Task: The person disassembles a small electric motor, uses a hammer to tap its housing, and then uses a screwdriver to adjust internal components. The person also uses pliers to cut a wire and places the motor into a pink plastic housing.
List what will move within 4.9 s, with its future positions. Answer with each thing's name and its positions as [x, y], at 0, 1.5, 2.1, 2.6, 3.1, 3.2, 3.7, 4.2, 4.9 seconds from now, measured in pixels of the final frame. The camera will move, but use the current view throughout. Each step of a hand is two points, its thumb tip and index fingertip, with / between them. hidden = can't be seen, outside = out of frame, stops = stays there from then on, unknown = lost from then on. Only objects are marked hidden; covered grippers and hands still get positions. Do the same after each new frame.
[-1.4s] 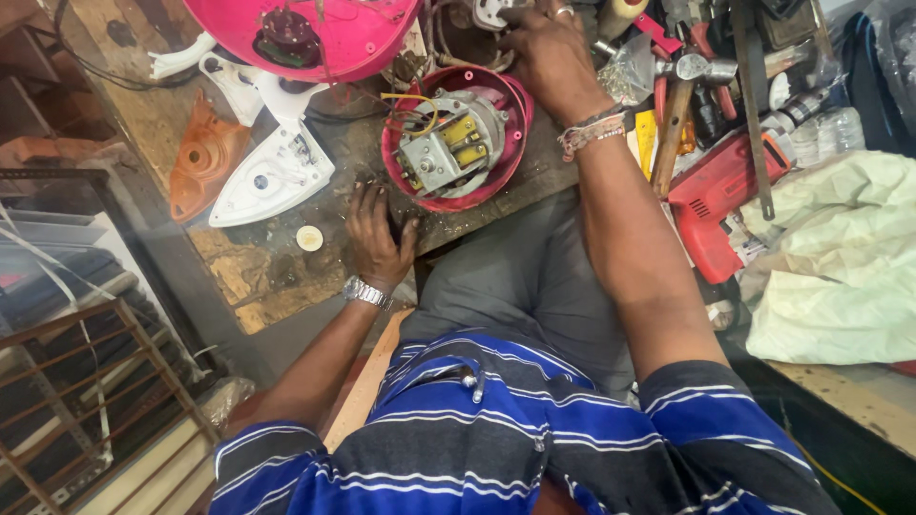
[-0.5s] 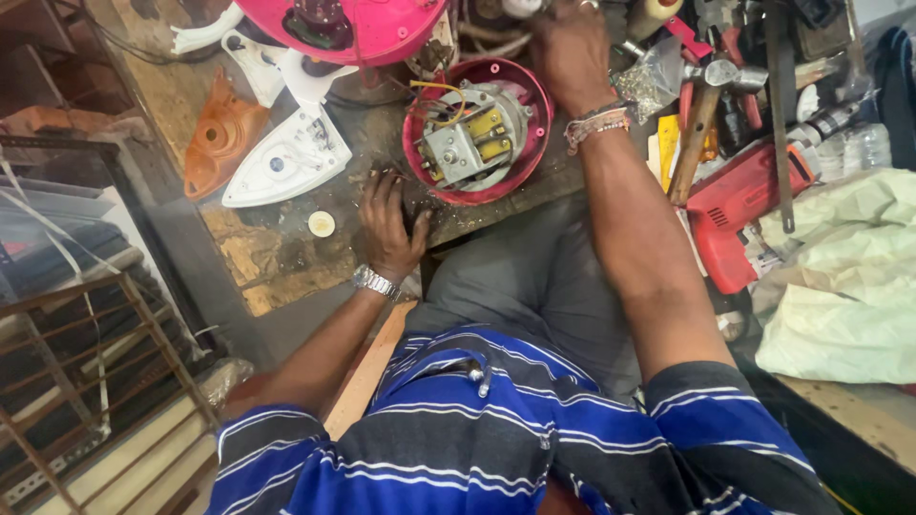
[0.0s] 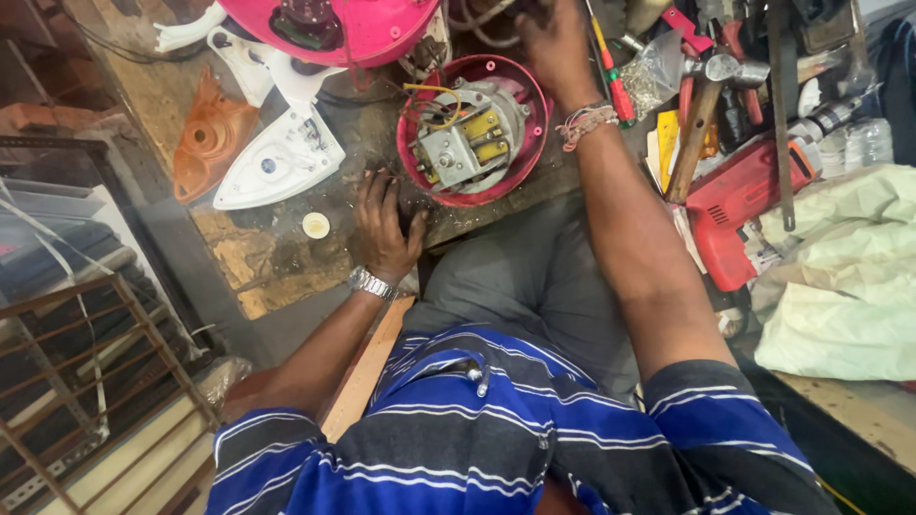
large pink plastic housing: [329, 20] [353, 9] [378, 40] [338, 48] [298, 57] [305, 88] [458, 154] [580, 119] [458, 148]
electric motor in round pink casing: [471, 133] [471, 133] [471, 133] [471, 133] [471, 133] [471, 133] [471, 133] [471, 133] [502, 150]
left hand: [423, 210]/[394, 179] [367, 2]/[361, 11] [356, 86]/[267, 43] unknown
right hand: [527, 12]/[540, 5] [574, 75]/[567, 60] [571, 70]/[565, 56] [573, 64]/[566, 49] [645, 70]/[721, 39] [630, 147]/[744, 101] [668, 188]/[680, 186] [734, 164]/[756, 161] [694, 209]/[715, 216]

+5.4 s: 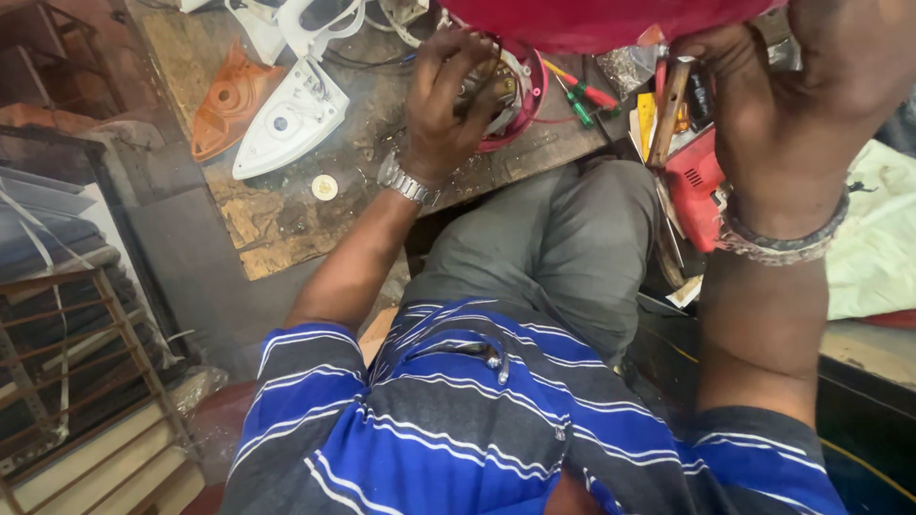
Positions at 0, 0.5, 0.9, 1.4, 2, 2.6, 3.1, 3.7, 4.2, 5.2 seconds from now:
large pink plastic housing: [601, 17] [605, 24] [645, 26] [697, 14] [672, 18] [533, 7] [464, 48] [437, 96] [427, 107] [445, 100]
electric motor in round pink casing: [490, 92] [489, 87] [486, 90] [486, 90] [486, 83] [491, 82] [492, 67] [481, 90] [482, 88] [484, 79]
left hand: [498, 80]/[487, 43] [480, 50]/[480, 46] [445, 4]/[451, 12] [476, 74]/[458, 29] [452, 12]/outside [458, 19]/[469, 13] [504, 104]/[505, 34] [453, 150]/[440, 105] [355, 107]/[380, 76] [392, 64]/[372, 21]
right hand: [736, 39]/[765, 18] [737, 54]/[765, 22] [768, 66]/[791, 23] [823, 43]/[801, 26] [779, 48]/[809, 5] [710, 56]/[748, 26] [592, 120]/[594, 108] [555, 161]/[548, 159] [527, 174]/[519, 167] [537, 154]/[531, 148]

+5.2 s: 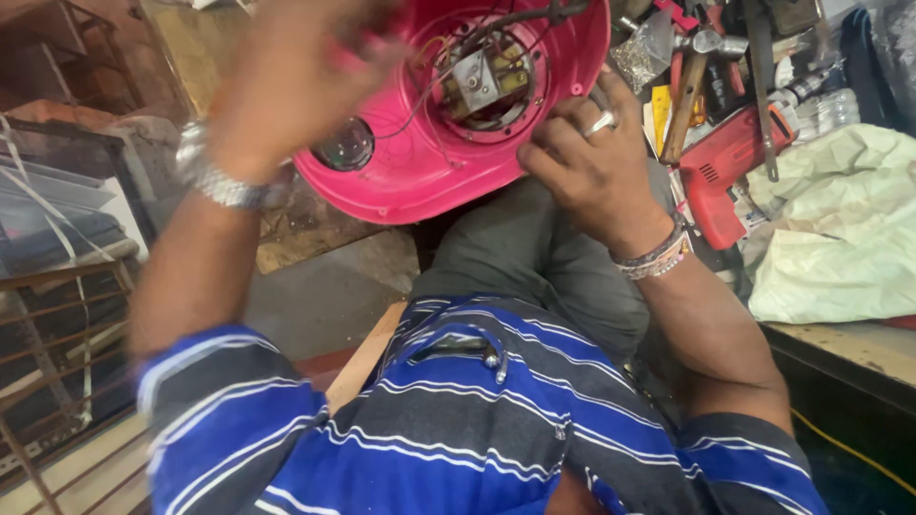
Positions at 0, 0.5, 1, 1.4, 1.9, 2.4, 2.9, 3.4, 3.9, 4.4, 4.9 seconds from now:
large pink plastic housing: [444, 100] [433, 85] [417, 69] [433, 76] [445, 75] [484, 83] [456, 93] [450, 88] [443, 79] [453, 88] [444, 90]
electric motor in round pink casing: [484, 79] [504, 79] [502, 65] [494, 72] [498, 74] [505, 83] [503, 86] [503, 79] [503, 66] [509, 73] [511, 69]
left hand: [388, 65]/[367, 21] [499, 70]/[491, 60] [489, 65]/[485, 59] [494, 60]/[479, 56] [494, 75]/[497, 62] [509, 63]/[515, 48] [511, 76]/[510, 68] [494, 70]/[496, 54] [485, 73]/[496, 34] [503, 84]/[513, 34] [501, 87]/[498, 51]
right hand: [538, 155]/[531, 150] [548, 139]/[538, 136] [556, 107]/[540, 107] [556, 119]/[546, 117] [556, 121]/[542, 117] [569, 124]/[556, 117] [526, 158]/[516, 150] [537, 133]/[530, 128] [596, 116]/[598, 90] [615, 62]/[646, 28] [601, 40]/[601, 31]

